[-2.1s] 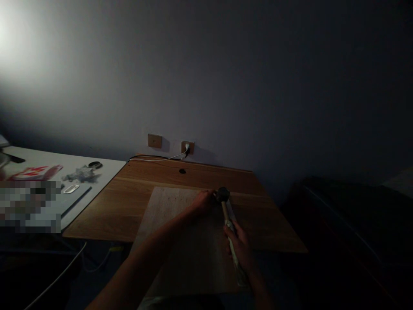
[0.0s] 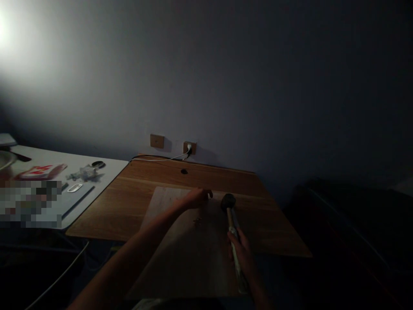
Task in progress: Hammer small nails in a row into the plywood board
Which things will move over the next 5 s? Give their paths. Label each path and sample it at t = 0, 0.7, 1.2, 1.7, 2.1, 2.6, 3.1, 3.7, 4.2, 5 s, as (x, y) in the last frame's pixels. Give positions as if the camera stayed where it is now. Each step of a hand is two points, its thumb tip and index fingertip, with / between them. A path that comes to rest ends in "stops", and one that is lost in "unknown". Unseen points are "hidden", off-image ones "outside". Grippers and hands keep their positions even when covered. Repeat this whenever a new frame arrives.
rubber mallet with wooden handle: (231, 226) (231, 226) (231, 226) (231, 222) (228, 222) (221, 219) (221, 219) (236, 227) stops
left hand: (203, 202)/(210, 199) (206, 202)/(211, 202) (206, 202)/(210, 202) (207, 202)/(209, 202) (207, 202)/(211, 202) (207, 201)/(211, 194) (208, 202)/(212, 196) (199, 221)/(201, 221) (199, 219)/(201, 218) (199, 201)/(203, 201)
right hand: (228, 230)/(229, 230) (227, 230)/(228, 230) (228, 230)/(229, 230) (228, 227)/(229, 231) (224, 226)/(226, 230) (217, 224)/(220, 228) (217, 224)/(220, 229) (233, 231)/(234, 234) (231, 234)/(232, 233) (231, 234)/(232, 232)

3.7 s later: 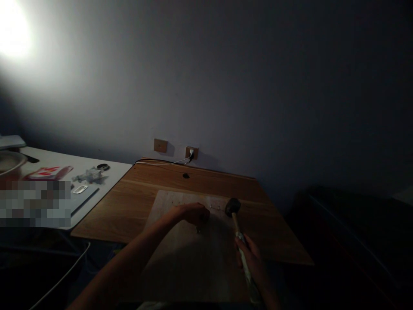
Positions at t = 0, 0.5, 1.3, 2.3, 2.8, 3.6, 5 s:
rubber mallet with wooden handle: (238, 232) (236, 233) (237, 233) (215, 221) (216, 224) (221, 237) (214, 221)
left hand: (201, 225)/(203, 225) (201, 223)/(203, 222) (201, 206)/(204, 205) (204, 205)/(205, 198) (199, 207)/(203, 199) (193, 212)/(200, 211) (196, 204)/(200, 200)
right hand: (235, 235)/(236, 239) (233, 238)/(234, 238) (233, 238)/(233, 237) (212, 227)/(214, 226) (214, 229)/(215, 231) (218, 245)/(221, 239) (211, 228)/(213, 232)

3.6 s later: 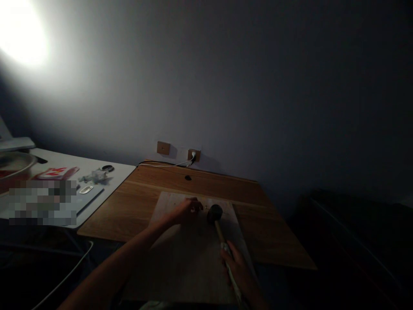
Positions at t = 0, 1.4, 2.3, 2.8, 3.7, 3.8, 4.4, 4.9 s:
rubber mallet with wooden handle: (223, 239) (216, 223) (211, 222) (217, 229) (222, 238) stops
left hand: (195, 214)/(202, 213) (197, 206)/(201, 202) (197, 208)/(201, 200) (198, 208)/(202, 200) (199, 231)/(200, 235) (197, 229)/(199, 235) (189, 205)/(196, 204) (188, 206)/(193, 203)
right hand: (220, 247)/(222, 241) (213, 229)/(215, 234) (208, 227)/(210, 228) (214, 236)/(215, 237) (220, 247)/(222, 242) stops

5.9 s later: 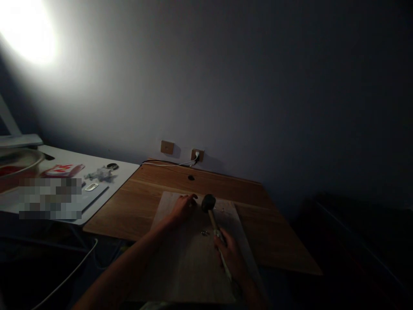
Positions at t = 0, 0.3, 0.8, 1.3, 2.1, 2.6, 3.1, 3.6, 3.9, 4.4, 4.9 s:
rubber mallet with wooden handle: (215, 226) (209, 220) (206, 219) (211, 223) (224, 238) (224, 238) (224, 239) (222, 237) (210, 224) (200, 219) (201, 219)
left hand: (192, 206)/(197, 200) (191, 206)/(197, 200) (191, 205)/(195, 201) (192, 205)/(196, 198) (205, 233)/(206, 234) (197, 218)/(203, 218) (185, 204)/(189, 203) (185, 206)/(189, 205) (185, 206)/(189, 206) (186, 205)/(190, 197) (187, 206)/(190, 198)
right hand: (213, 234)/(213, 233) (206, 225)/(207, 227) (204, 225)/(205, 226) (208, 229)/(209, 231) (222, 246)/(224, 241) (222, 246)/(223, 242) (222, 247)/(222, 244) (221, 245)/(221, 244) (210, 233)/(209, 230) (198, 225)/(199, 225) (198, 224)/(200, 228)

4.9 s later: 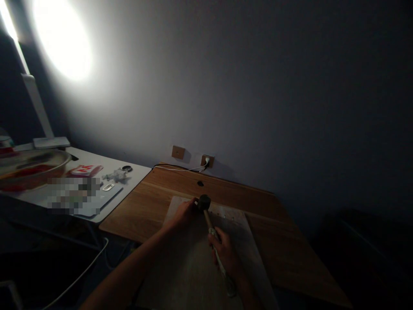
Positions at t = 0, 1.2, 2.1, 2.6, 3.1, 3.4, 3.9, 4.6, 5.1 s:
rubber mallet with wooden handle: (210, 226) (227, 246) (227, 246) (217, 236) (203, 224) (204, 223) (207, 227) (225, 245) (225, 244)
left hand: (196, 212)/(199, 204) (214, 246)/(216, 247) (187, 210)/(193, 208) (189, 210)/(196, 204) (191, 209)/(194, 200) (191, 211)/(194, 203) (190, 212)/(195, 201) (219, 256)/(218, 254) (183, 208)/(188, 208)
right hand: (208, 232)/(209, 236) (226, 256)/(228, 250) (225, 257)/(227, 249) (214, 241)/(215, 237) (199, 229)/(201, 230) (200, 229)/(201, 227) (205, 233)/(206, 229) (223, 250)/(223, 243) (222, 252)/(224, 245)

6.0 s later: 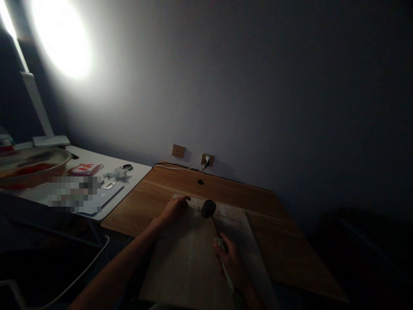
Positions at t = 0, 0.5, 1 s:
rubber mallet with wooden handle: (216, 234) (197, 220) (209, 233)
right hand: (213, 240)/(213, 234) (193, 226)/(194, 225) (208, 236)/(206, 238)

